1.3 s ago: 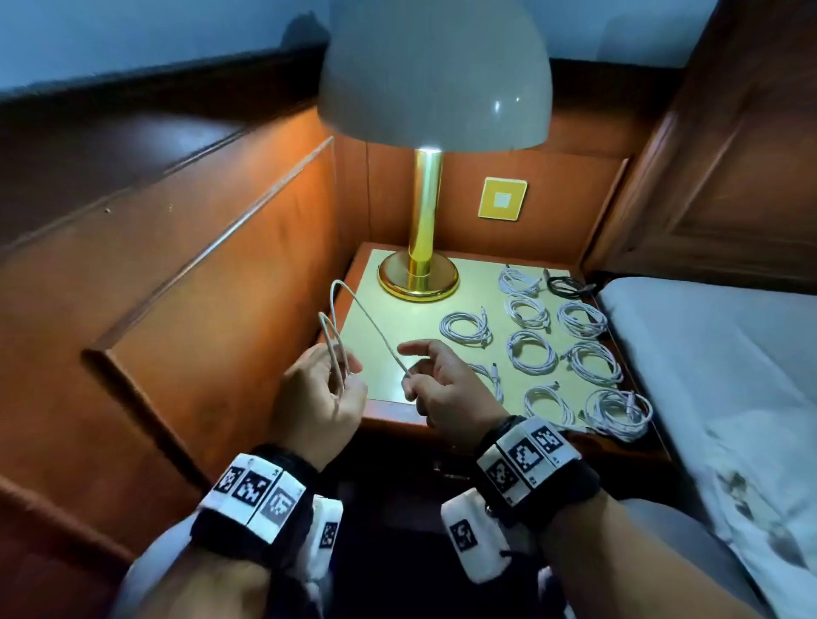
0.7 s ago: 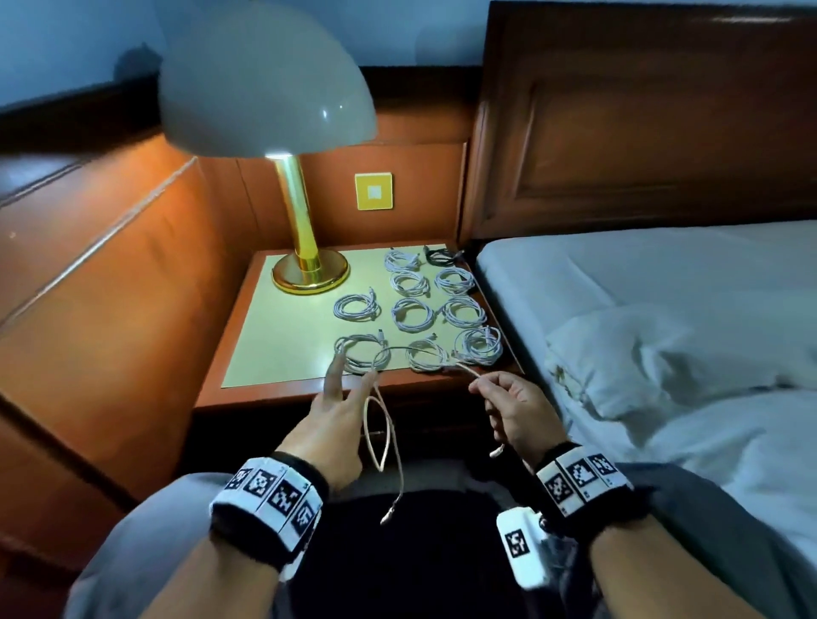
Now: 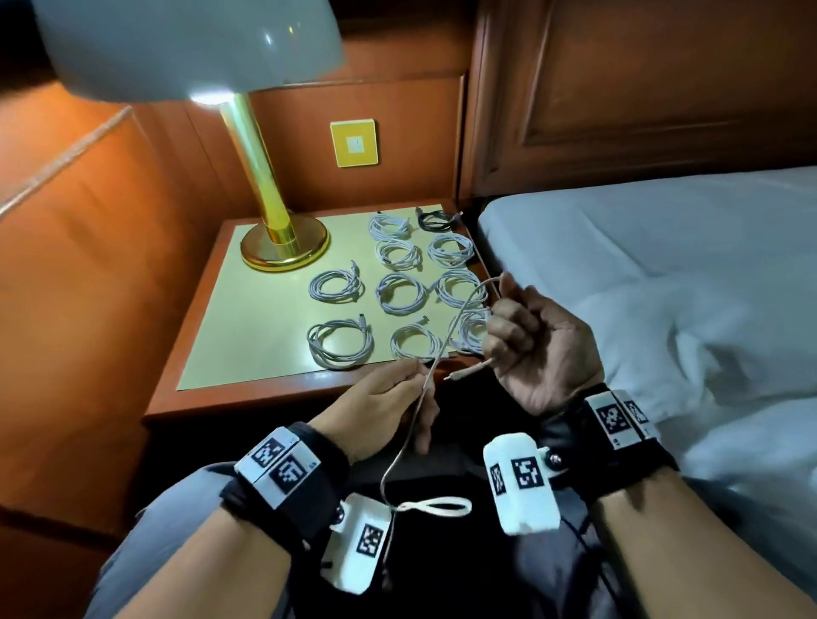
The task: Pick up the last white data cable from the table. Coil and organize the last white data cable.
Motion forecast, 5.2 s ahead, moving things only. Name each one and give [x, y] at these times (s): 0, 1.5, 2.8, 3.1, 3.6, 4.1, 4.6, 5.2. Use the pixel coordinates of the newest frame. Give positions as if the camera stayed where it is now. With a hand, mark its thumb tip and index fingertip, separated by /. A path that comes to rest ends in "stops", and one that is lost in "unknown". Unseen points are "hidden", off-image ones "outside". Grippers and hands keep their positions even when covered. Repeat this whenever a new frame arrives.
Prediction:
cream-white data cable: [437, 357] [414, 392] [396, 393] [439, 322] [486, 311] [464, 331] [430, 385] [407, 388]
left hand: [426, 373]/[425, 398] [395, 370]/[391, 374] [374, 350]/[388, 357] [379, 375]/[399, 383] [375, 404]/[392, 400] [353, 408]/[395, 398] [378, 405]/[400, 420] [382, 355]/[382, 347]
right hand: [518, 291]/[501, 280] [424, 365]/[408, 382] [419, 338]/[428, 371] [501, 287]/[499, 310] [585, 258]/[588, 274] [526, 276]/[516, 300] [435, 337]/[434, 364] [422, 332]/[442, 363]

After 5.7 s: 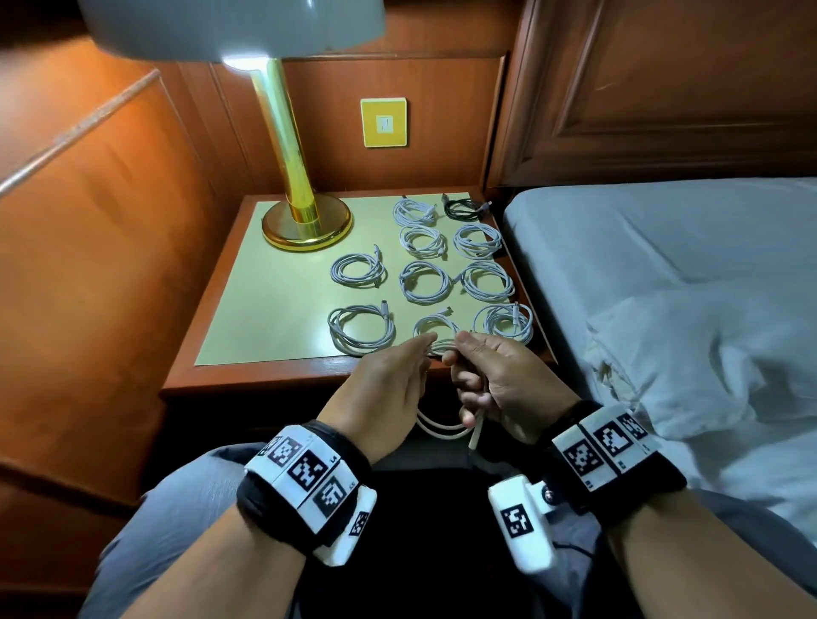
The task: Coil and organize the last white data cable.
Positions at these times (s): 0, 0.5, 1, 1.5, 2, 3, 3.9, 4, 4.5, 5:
cream-white data cable: [440, 389] [469, 345] [511, 307] [464, 378] [448, 381] [437, 371] [445, 355] [444, 357] [449, 357] [436, 361]
left hand: [414, 359]/[435, 332] [393, 334]/[412, 310] [390, 365]/[418, 344] [445, 366]/[445, 370] [415, 341]/[421, 335] [437, 350]/[428, 354] [455, 367]/[440, 388] [451, 375]/[437, 395] [454, 388]/[432, 399] [426, 358]/[419, 373]
right hand: [454, 329]/[446, 360] [510, 292]/[516, 319] [573, 276]/[568, 290] [470, 341]/[464, 370] [472, 323]/[494, 361] [455, 326]/[453, 367] [474, 313]/[473, 350] [471, 316]/[472, 354] [485, 303]/[483, 339] [473, 305]/[465, 340]

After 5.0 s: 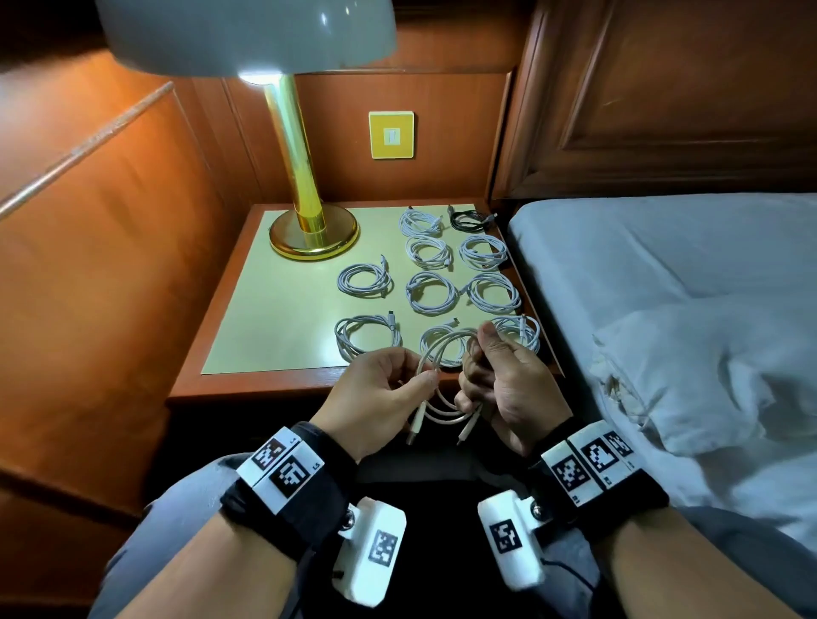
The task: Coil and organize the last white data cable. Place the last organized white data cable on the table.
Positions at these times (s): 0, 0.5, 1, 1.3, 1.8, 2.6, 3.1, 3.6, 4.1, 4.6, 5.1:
cream-white data cable: [446, 374] [413, 360] [381, 348] [360, 330] [357, 322] [360, 325] [354, 320] [305, 322] [272, 344] stops
wooden nightstand drawer: hidden hidden [374, 422] [374, 422] [374, 422] [374, 422] [374, 422] [374, 422] [374, 422] [374, 422] [413, 424]
left hand: [435, 370]/[428, 386] [389, 342]/[388, 353] [364, 342]/[365, 335] [331, 320]/[344, 314] [325, 315]/[341, 307] [325, 320]/[335, 319] [322, 315]/[334, 324] [275, 319]/[275, 306] [248, 323]/[238, 333] [331, 376]/[327, 380] [396, 455]/[384, 435]
right hand: [482, 318]/[474, 353] [425, 330]/[423, 345] [398, 319]/[396, 329] [391, 346]/[378, 342] [385, 301]/[369, 319] [362, 321]/[358, 317] [373, 306]/[366, 295] [325, 313]/[338, 297] [320, 320]/[325, 304] [367, 381]/[374, 365] [443, 424]/[451, 370]

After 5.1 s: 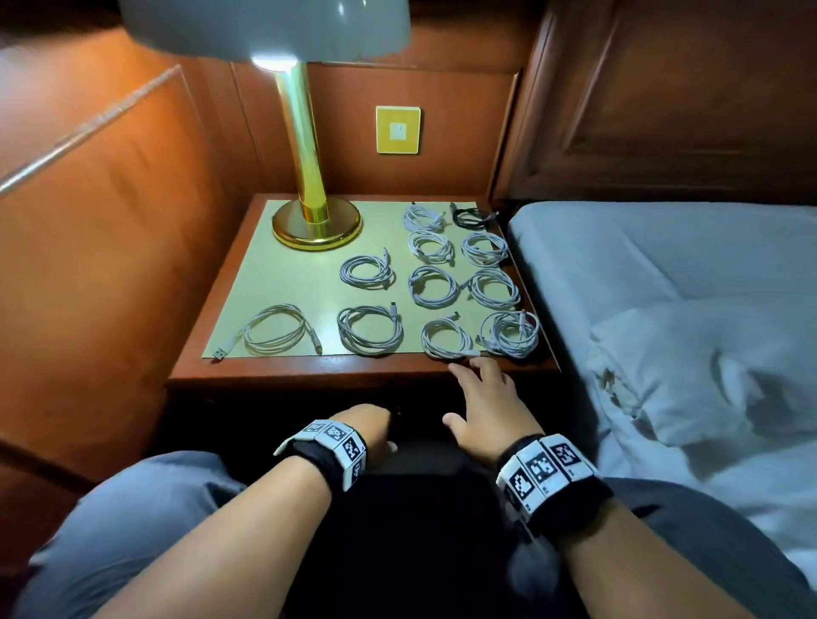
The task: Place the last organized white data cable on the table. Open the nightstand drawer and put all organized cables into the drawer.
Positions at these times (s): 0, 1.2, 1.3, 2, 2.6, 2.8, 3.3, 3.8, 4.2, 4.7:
cream-white data cable: [274, 331] [274, 331] [274, 331] [274, 331] [280, 338] [272, 343] [284, 353] [326, 443] [304, 459] [280, 476]
wooden nightstand drawer: [411, 416] [371, 447] [374, 459] [369, 465] stops
large gray-white coiled cable: [370, 328] [370, 328] [370, 328] [370, 328] [356, 387] [353, 445] [353, 437] [369, 438] [365, 437] [346, 479]
left hand: [395, 445]/[383, 426] [360, 522]/[337, 505] [363, 527]/[334, 511] [320, 333]/[286, 294] [284, 361]/[274, 353] [281, 372]/[267, 372] [290, 375]/[277, 362] [307, 446]/[307, 445] [283, 434]/[292, 427] [282, 452]/[276, 448]
right hand: [444, 414]/[452, 362] [461, 526]/[443, 489] [464, 544]/[447, 503] [362, 362]/[368, 338] [373, 418]/[370, 423] [367, 464]/[373, 464] [363, 455]/[369, 460] [377, 454]/[385, 452] [375, 454]/[378, 454] [346, 451]/[345, 452]

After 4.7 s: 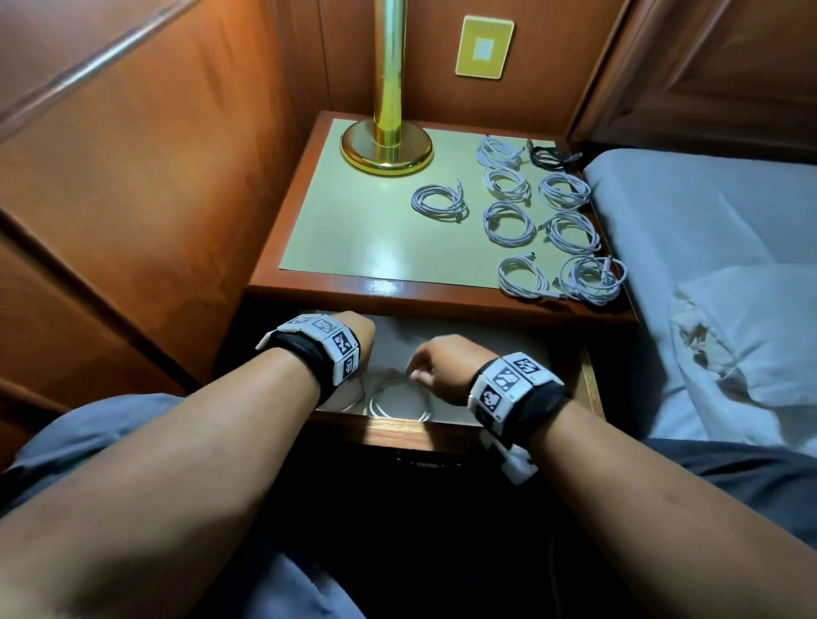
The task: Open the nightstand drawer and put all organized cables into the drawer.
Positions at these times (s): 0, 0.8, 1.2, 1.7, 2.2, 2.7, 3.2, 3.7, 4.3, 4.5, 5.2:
thin white coiled cable: [522, 277] [531, 289] [503, 338] [469, 390] [463, 404] stops
thick white coiled cable: [591, 278] [574, 278] [558, 293] [520, 394] [513, 417] [521, 415] stops
small white coiled cable: [439, 200] [439, 200] [439, 200] [439, 200] [439, 200] [439, 200] [439, 210] [411, 278] [447, 362] [462, 364] [452, 365]
white coiled cable: [572, 232] [572, 232] [572, 232] [572, 232] [572, 232] [572, 232] [575, 246] [561, 312] [520, 368] [516, 367] [512, 368]
left hand: [352, 366]/[349, 361] [511, 311]/[513, 297] [486, 373]/[480, 357] [453, 410]/[445, 389] [448, 397]/[454, 397] [445, 248]/[441, 217] [419, 225]/[419, 219] [393, 299]/[387, 290] [426, 353]/[424, 356] [436, 359]/[435, 361] [504, 261]/[511, 219]
right hand: [416, 372]/[413, 374] [584, 304]/[579, 285] [569, 321]/[569, 309] [547, 406]/[543, 399] [537, 412]/[538, 412] [583, 273]/[591, 241] [585, 266]/[591, 269] [574, 335]/[585, 336] [537, 368]/[546, 367] [534, 376]/[545, 365] [560, 264]/[593, 202]

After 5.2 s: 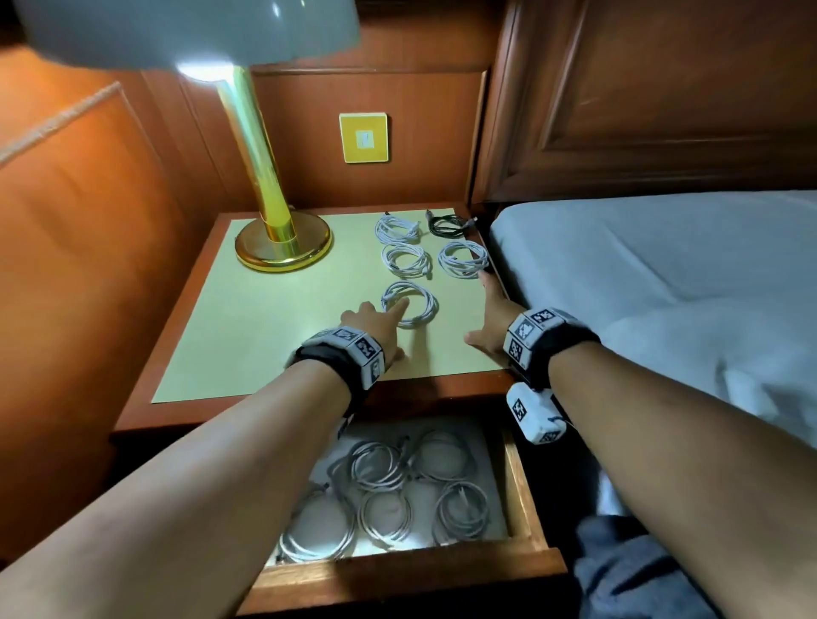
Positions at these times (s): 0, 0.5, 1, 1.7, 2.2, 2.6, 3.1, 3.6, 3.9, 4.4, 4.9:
gray-white coiled cable: [410, 304] [382, 335] [331, 410] [281, 451] [250, 475] [250, 475] [250, 475] [250, 475] [250, 475] hidden hidden
white coiled cable: [462, 258] [461, 266] [443, 357] [334, 470] [318, 443] [318, 443] [318, 443] [318, 443] [318, 443] [318, 443] hidden
bunch of two white coiled cables: [402, 245] [402, 245] [402, 245] [402, 245] [402, 245] [402, 245] [402, 245] [376, 285] [327, 366] [254, 496] [287, 475]
black coiled cable: [448, 225] [448, 225] [448, 225] [448, 225] [448, 225] [448, 225] [448, 225] [441, 262] [428, 327] [422, 488] [410, 520]
left hand: [403, 347]/[405, 300] [368, 360]/[367, 353] [311, 446]/[308, 443] [230, 487]/[219, 481] [258, 418]/[251, 424] [361, 358]/[344, 320] [416, 233]/[386, 206] [362, 289]/[359, 279] [306, 366]/[312, 350] [226, 493]/[229, 492] [275, 472]/[266, 476]
right hand: [465, 336]/[485, 269] [461, 296]/[468, 277] [453, 388]/[462, 380] [339, 481]/[351, 460] [353, 403]/[361, 407] [459, 334]/[486, 304] [431, 255]/[460, 206] [450, 280]/[458, 286] [436, 356]/[447, 359] [435, 512]/[444, 502] [378, 469]/[385, 455]

